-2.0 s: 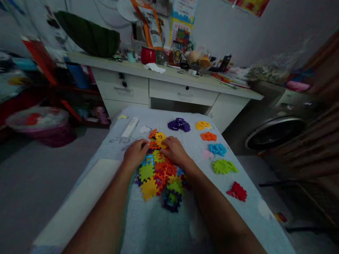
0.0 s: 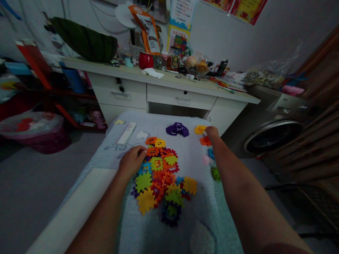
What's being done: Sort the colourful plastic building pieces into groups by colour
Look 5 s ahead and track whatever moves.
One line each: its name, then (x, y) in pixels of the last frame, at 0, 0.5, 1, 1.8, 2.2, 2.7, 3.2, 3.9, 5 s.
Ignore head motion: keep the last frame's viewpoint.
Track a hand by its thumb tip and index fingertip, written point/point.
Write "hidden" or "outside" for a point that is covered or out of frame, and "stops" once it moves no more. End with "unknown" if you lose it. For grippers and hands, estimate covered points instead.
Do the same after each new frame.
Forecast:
green building piece: (171, 160) (171, 160) (171, 158) (211, 163) (216, 174) (215, 173) (232, 170) hidden hidden
solid yellow building piece: (190, 186) (190, 186) (190, 186) (190, 186) (190, 186) (190, 186) (190, 186) (190, 185) (194, 146)
right hand: (203, 127)/(203, 127) (191, 137)/(189, 136) (170, 165)/(172, 156) (216, 168)/(206, 155) (224, 180)/(213, 170) (219, 177)/(214, 167) (233, 173)/(232, 167) (191, 193)/(189, 180) (200, 146)/(198, 143)

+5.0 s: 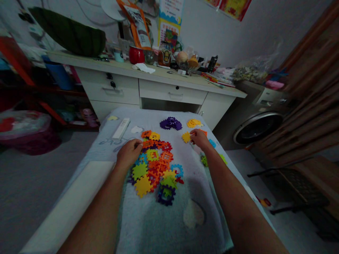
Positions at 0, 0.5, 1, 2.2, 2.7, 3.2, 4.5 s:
solid yellow building piece: (186, 138) (193, 123) (190, 123) hidden hidden hidden hidden
red window building piece: (166, 146) (166, 146) (166, 146) (178, 145) (224, 171) (231, 177) hidden
blue building piece: (177, 171) (177, 171) (177, 171) (177, 171) (177, 171) (177, 171) (182, 161)
solid yellow building piece: (169, 176) (169, 176) (169, 176) (169, 176) (169, 176) (169, 176) (176, 163)
right hand: (192, 138)/(190, 135) (194, 123)/(194, 123) (191, 120)/(191, 118) (183, 143)/(182, 141) (227, 166)/(224, 166) (235, 174)/(234, 173) (185, 163)/(182, 166)

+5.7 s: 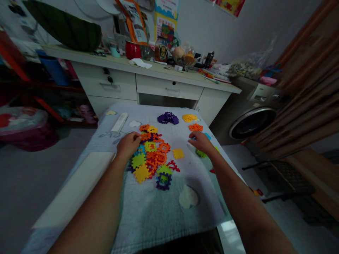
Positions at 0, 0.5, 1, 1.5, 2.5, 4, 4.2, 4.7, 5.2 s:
solid yellow building piece: (179, 154) (178, 154) (192, 146) (192, 121) (190, 118) hidden hidden hidden hidden
yellow window building piece: (153, 130) (153, 130) (153, 130) (153, 130) (153, 130) (163, 125) (172, 119) (190, 115) (187, 117)
right hand: (193, 139)/(192, 137) (180, 160)/(177, 151) (194, 151)/(191, 142) (192, 125)/(194, 123) (195, 117)/(193, 116) (167, 124)/(167, 127) (177, 120)/(176, 121) (191, 114)/(191, 114) (189, 113)/(189, 113)

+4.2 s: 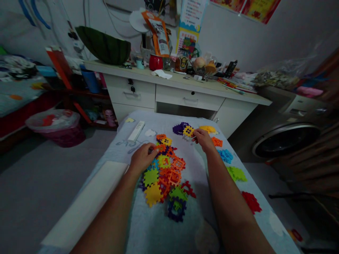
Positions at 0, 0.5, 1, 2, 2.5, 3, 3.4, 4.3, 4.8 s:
yellow window building piece: (189, 131) (208, 128) (205, 129) hidden hidden hidden hidden hidden hidden
orange building piece: (171, 151) (171, 151) (171, 151) (176, 150) (217, 136) (217, 141) hidden hidden hidden
orange frame building piece: (161, 138) (161, 138) (161, 138) (161, 138) (161, 138) (161, 138) (161, 138) (166, 134) (214, 137)
right hand: (194, 133)/(193, 135) (209, 127)/(209, 127) (207, 125)/(207, 126) (182, 153)/(179, 152) (222, 137)/(221, 137) (223, 139)/(224, 140) (190, 139)/(188, 139) (167, 138)/(166, 130) (215, 140)/(214, 137)

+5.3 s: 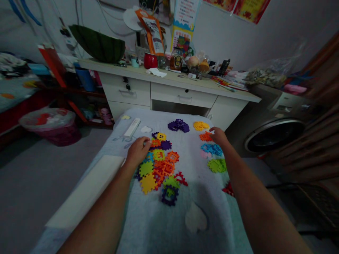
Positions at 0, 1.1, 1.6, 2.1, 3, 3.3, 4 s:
orange building piece: (173, 157) (182, 150) (184, 150) (204, 136) hidden hidden hidden
red square frame piece: hidden (173, 157) (173, 157) (173, 157) (174, 157) (179, 157) (239, 188)
white paper booklet: (87, 191) (87, 191) (87, 191) (102, 186) (98, 192) (100, 192) (95, 197)
left hand: (150, 142)/(151, 142) (151, 146)/(153, 145) (131, 166)/(132, 156) (117, 178)/(109, 164) (110, 181)/(101, 165) (111, 179)/(101, 165) (110, 174)/(101, 159)
right hand: (210, 136)/(208, 132) (187, 147)/(183, 145) (183, 153)/(185, 145) (204, 139)/(204, 135) (176, 162)/(171, 156) (182, 162)/(178, 156) (238, 193)/(231, 183)

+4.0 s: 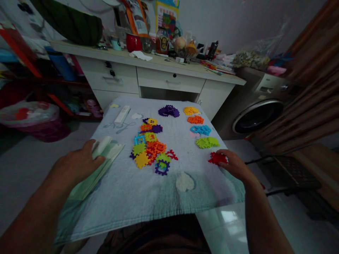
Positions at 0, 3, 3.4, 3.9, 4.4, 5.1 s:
orange building piece: (160, 147) (194, 118) hidden hidden hidden hidden
white paper booklet: (93, 173) hidden (79, 162) (77, 163) stops
right hand: (220, 162)/(215, 155) (196, 118)/(198, 115) (194, 118)/(194, 114) (164, 139)/(162, 134) (161, 142)/(159, 138) (157, 147)/(158, 141)

